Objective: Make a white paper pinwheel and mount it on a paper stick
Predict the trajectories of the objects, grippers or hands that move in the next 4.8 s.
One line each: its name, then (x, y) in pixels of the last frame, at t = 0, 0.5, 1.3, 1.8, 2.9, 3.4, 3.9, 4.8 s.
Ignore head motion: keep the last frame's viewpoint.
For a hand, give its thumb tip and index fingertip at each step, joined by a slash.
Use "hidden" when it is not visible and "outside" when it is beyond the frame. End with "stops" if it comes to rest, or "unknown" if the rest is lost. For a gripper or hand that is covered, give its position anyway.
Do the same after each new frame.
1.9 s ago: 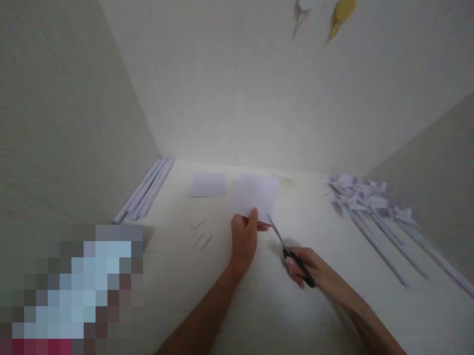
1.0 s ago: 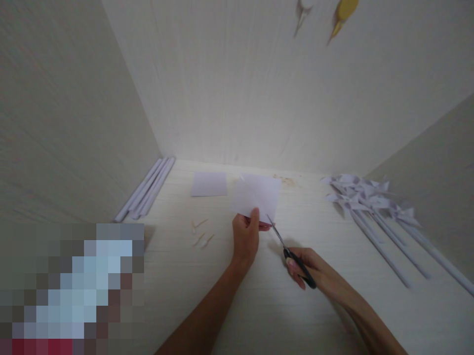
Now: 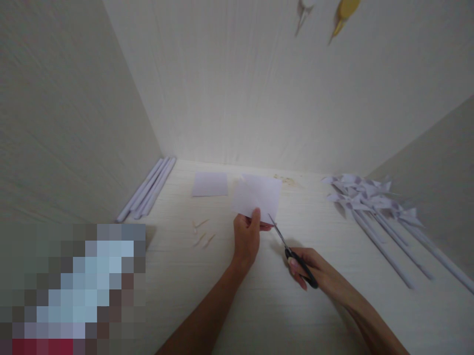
white paper square with diagonal slits: (258, 199) (259, 199) (258, 199) (259, 199) (265, 200) (268, 201) (268, 201) (273, 203)
left hand: (259, 206)/(268, 218) (260, 206)/(269, 217) (261, 205)/(267, 215) (261, 206)/(267, 215) (266, 210)/(275, 225) (271, 211)/(279, 228) (271, 211)/(279, 228) (273, 214)/(279, 233)

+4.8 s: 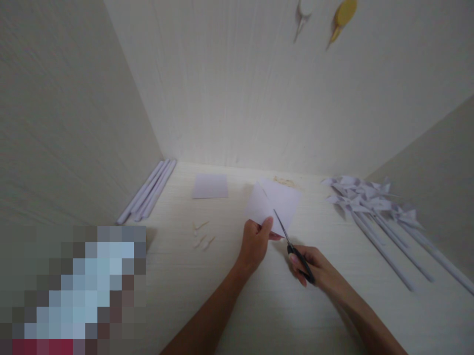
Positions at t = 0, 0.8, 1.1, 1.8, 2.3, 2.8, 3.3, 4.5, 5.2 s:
white paper square with diagonal slits: (273, 205) (256, 200) (252, 197) (287, 219) (265, 202) (259, 199) stops
black-handled scissors: (290, 246) (288, 251) (294, 245) (325, 235) (308, 234) (293, 248) stops
left hand: (274, 216)/(280, 235) (262, 210)/(263, 213) (253, 209)/(252, 210) (278, 217)/(269, 214) (271, 214)/(270, 217) (268, 212)/(266, 210) stops
right hand: (287, 255)/(298, 272) (284, 266)/(297, 275) (289, 259)/(300, 273) (296, 241)/(308, 245) (300, 240)/(297, 250) (296, 256)/(305, 285) (295, 257)/(305, 282) (296, 258)/(306, 284) (294, 258)/(307, 287)

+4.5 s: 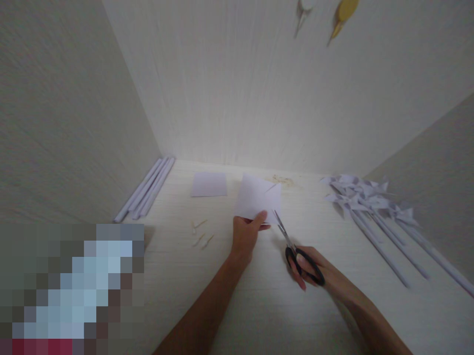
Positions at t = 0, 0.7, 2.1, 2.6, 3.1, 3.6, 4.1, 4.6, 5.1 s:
white paper square with diagonal slits: (259, 199) (259, 197) (268, 202) (268, 202) (269, 204) (250, 195) (271, 209) (275, 213) (274, 216)
black-handled scissors: (291, 247) (290, 247) (289, 246) (289, 246) (288, 244) (288, 247) (314, 229) (308, 227) (303, 224)
left hand: (268, 211)/(265, 209) (268, 211)/(265, 210) (275, 218)/(273, 214) (274, 217)/(272, 212) (277, 220)/(274, 215) (261, 208)/(258, 206) (278, 223)/(276, 225) (281, 226)/(282, 224) (283, 228)/(282, 220)
right hand: (294, 255)/(304, 281) (292, 256)/(305, 284) (290, 256)/(299, 279) (288, 256)/(297, 272) (287, 255)/(296, 272) (286, 259)/(295, 274) (291, 234)/(298, 239) (287, 234)/(294, 237) (283, 234)/(291, 236)

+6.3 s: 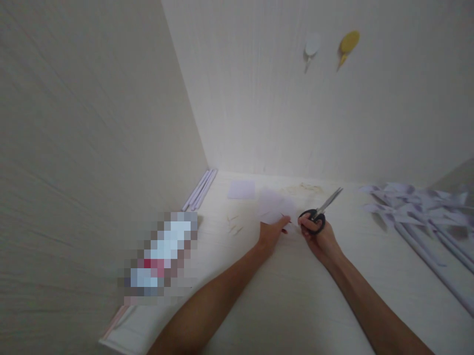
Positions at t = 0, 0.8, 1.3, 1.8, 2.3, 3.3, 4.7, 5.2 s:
white paper square with diagonal slits: (276, 208) (278, 209) (283, 209) (280, 208) (282, 207) (280, 206) (278, 207) (263, 205)
left hand: (289, 217)/(287, 216) (291, 215)/(286, 216) (293, 216)/(289, 218) (291, 215)/(287, 217) (292, 216)/(289, 220) (291, 214)/(286, 216) (292, 216)/(289, 221) (281, 209)/(282, 214)

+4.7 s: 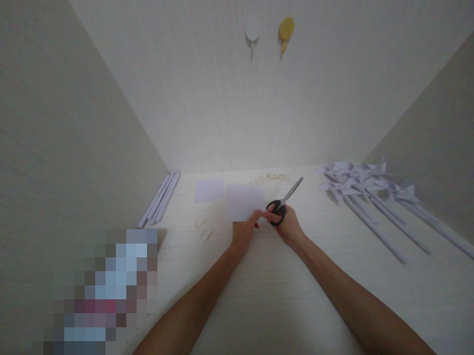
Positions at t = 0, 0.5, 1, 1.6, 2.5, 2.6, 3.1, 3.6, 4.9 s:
white paper square with diagonal slits: (245, 203) (230, 204) (235, 203) (235, 203) (240, 209) stops
black-handled scissors: (281, 204) (277, 204) (275, 204) (274, 206) (278, 250) stops
left hand: (259, 210)/(258, 214) (248, 205)/(250, 209) (253, 207)/(255, 212) (252, 206)/(252, 211) (256, 210)/(256, 213) stops
right hand: (262, 213)/(268, 212) (264, 210)/(263, 211) (263, 211)/(264, 210) (265, 211)/(261, 216) (272, 257)/(288, 277) (272, 257)/(288, 277) (272, 256)/(288, 276) (271, 255)/(288, 276) (274, 255)/(286, 272)

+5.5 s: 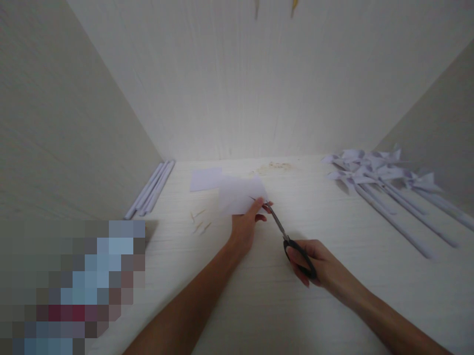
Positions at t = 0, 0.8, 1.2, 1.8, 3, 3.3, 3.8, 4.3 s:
white paper square with diagonal slits: (243, 194) (257, 191) (290, 210) (291, 202) (293, 198) (291, 200) (276, 203) (278, 208)
black-handled scissors: (287, 239) (326, 217) (335, 219) (339, 216) (335, 214) (331, 220) (328, 219) (322, 219)
left hand: (263, 198)/(264, 200) (273, 206)/(272, 208) (296, 235)/(291, 238) (298, 237)/(297, 233) (270, 205)/(260, 197) (290, 215)/(284, 212) (283, 213)/(280, 207) (291, 217)/(286, 212)
right hand: (283, 248)/(301, 268) (306, 221)/(307, 230) (302, 227)/(314, 229) (307, 222)/(319, 227) (305, 221)/(315, 224) (299, 225)/(311, 229) (298, 227)/(306, 229) (295, 230)/(304, 232)

